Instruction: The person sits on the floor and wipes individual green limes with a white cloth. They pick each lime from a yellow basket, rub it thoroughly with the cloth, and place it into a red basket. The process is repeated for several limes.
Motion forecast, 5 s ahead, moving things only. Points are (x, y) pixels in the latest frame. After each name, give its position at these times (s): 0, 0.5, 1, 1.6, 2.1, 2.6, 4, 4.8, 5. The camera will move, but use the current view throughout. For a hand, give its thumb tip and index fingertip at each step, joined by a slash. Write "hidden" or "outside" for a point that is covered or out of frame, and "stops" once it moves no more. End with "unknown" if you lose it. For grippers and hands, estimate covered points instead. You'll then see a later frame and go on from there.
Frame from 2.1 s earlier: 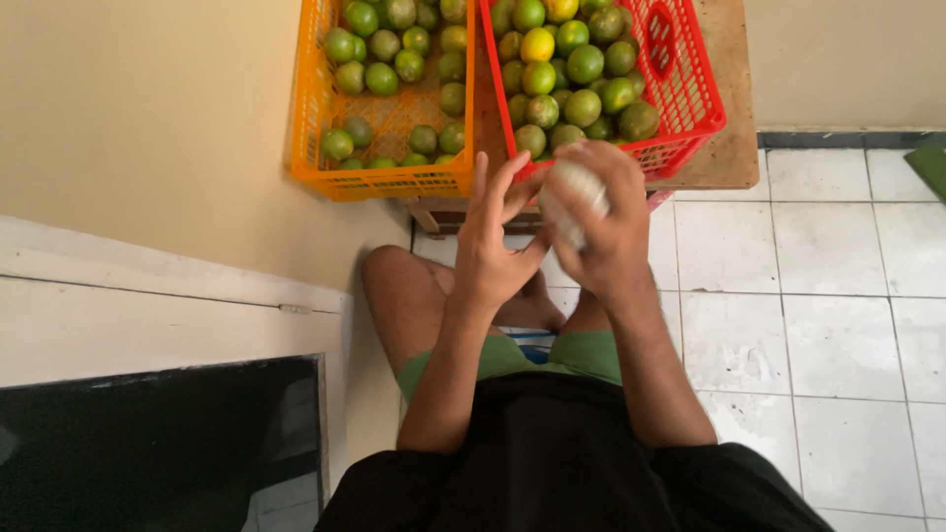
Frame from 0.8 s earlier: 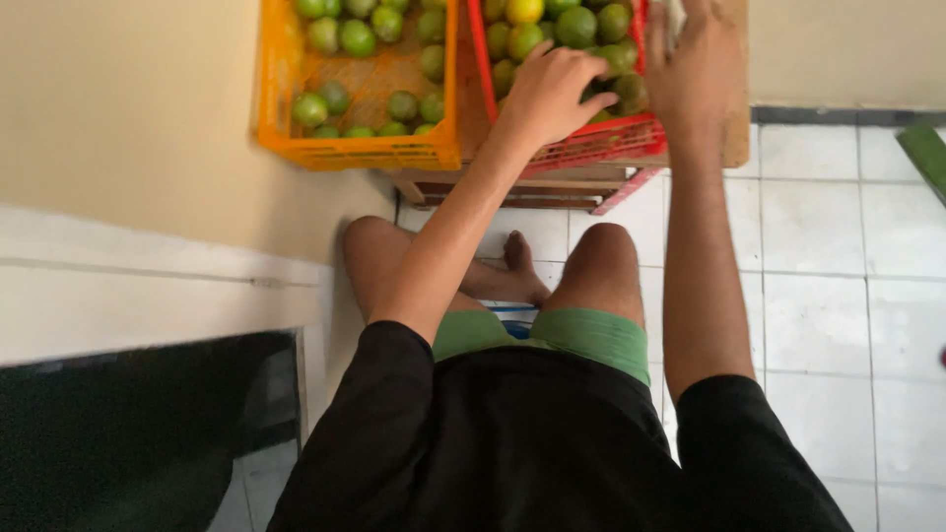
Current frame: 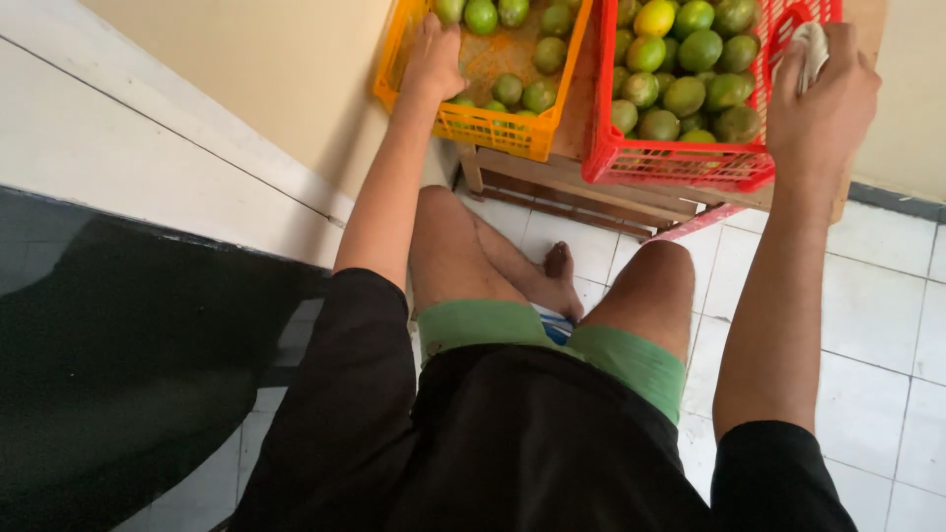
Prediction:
white cloth: (806, 52) (809, 49) (811, 47) (829, 79) (742, 123) (741, 111) (703, 128) (699, 139) (735, 126)
dark green lime: (471, 43) (476, 34) (465, 11) outside (719, 99) (713, 102) (687, 107) (688, 100) (711, 113)
left hand: (471, 76)/(455, 38) (489, 45)/(488, 31) (471, 10)/(483, 17) (515, 17)/outside (696, 157)/(711, 100) (687, 152)/(697, 84) (662, 158)/(667, 100) (658, 151)/(674, 91) (672, 159)/(688, 94)
right hand: (805, 45)/(811, 52) (810, 40)/(814, 45) (811, 36)/(813, 35) (788, 73)/(855, 26) (739, 123)/(728, 62) (729, 99)/(749, 68) (687, 139)/(684, 96) (673, 147)/(679, 111) (728, 131)/(709, 85)

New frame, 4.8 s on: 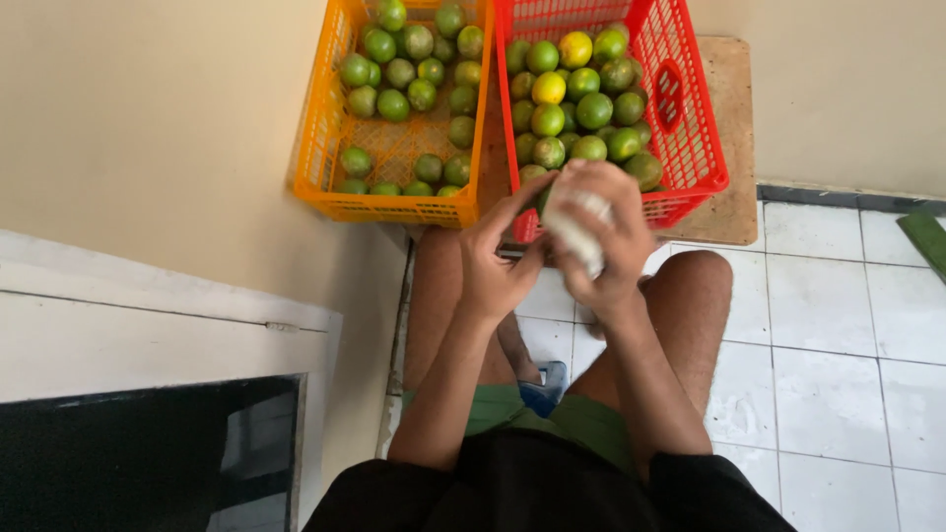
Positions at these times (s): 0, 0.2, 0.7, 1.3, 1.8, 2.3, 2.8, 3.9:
white cloth: (576, 225) (603, 212) (619, 210) (614, 229) (611, 231) (619, 200) (604, 184) (601, 217)
dark green lime: (545, 205) (564, 217) (579, 216) (582, 219) (581, 219) (579, 207) (570, 203) hidden
left hand: (554, 230)/(550, 181) (568, 236)/(562, 182) (573, 232)/(578, 178) (585, 240)/(586, 192) (594, 248)/(592, 199) (586, 233)/(573, 180) (586, 227)/(566, 177) (590, 239)/(567, 205)
right hand: (555, 236)/(554, 202) (594, 221)/(574, 176) (608, 207)/(595, 162) (595, 229)/(592, 186) (591, 239)/(586, 203) (614, 209)/(597, 161) (582, 195)/(586, 151) (578, 231)/(579, 187)

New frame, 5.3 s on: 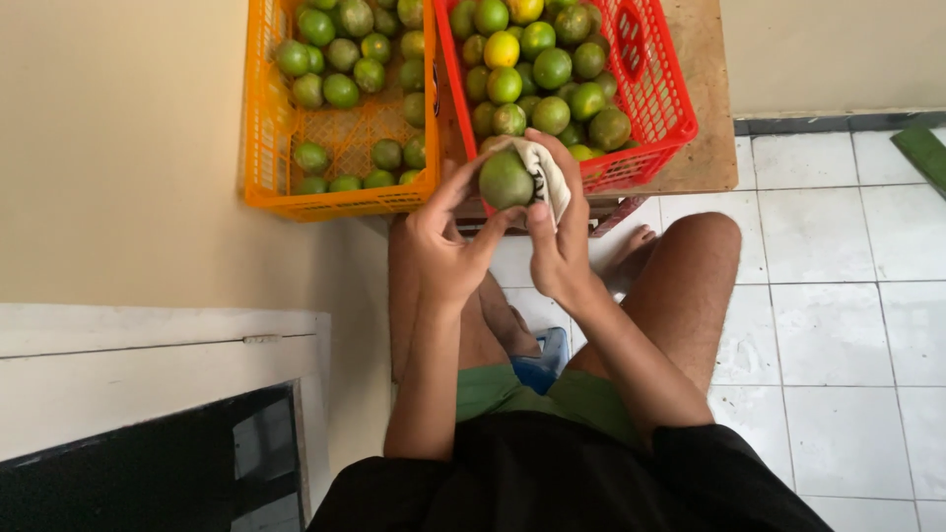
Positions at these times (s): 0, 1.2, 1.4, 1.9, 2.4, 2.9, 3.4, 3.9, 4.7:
white cloth: (544, 177) (569, 213) (608, 175) (573, 205) (569, 207) (582, 198) (567, 188) (575, 180) (570, 186)
dark green lime: (506, 179) (524, 201) (506, 182) (519, 189) (530, 196) (530, 204) (526, 199) (531, 186) (551, 185)
left hand: (528, 206)/(494, 154) (535, 231)/(521, 184) (499, 201)/(498, 167) (522, 212)/(505, 178) (546, 224)/(530, 179) (538, 221)/(521, 174) (539, 214)/(523, 168) (546, 207)/(525, 161) (565, 208)/(540, 184)
right hand: (540, 206)/(534, 134) (566, 202)/(583, 151) (588, 202)/(595, 163) (557, 211)/(593, 165) (565, 213)/(581, 140) (564, 211)/(551, 179) (567, 188)/(539, 149) (575, 178)/(552, 144) (586, 178)/(557, 151)

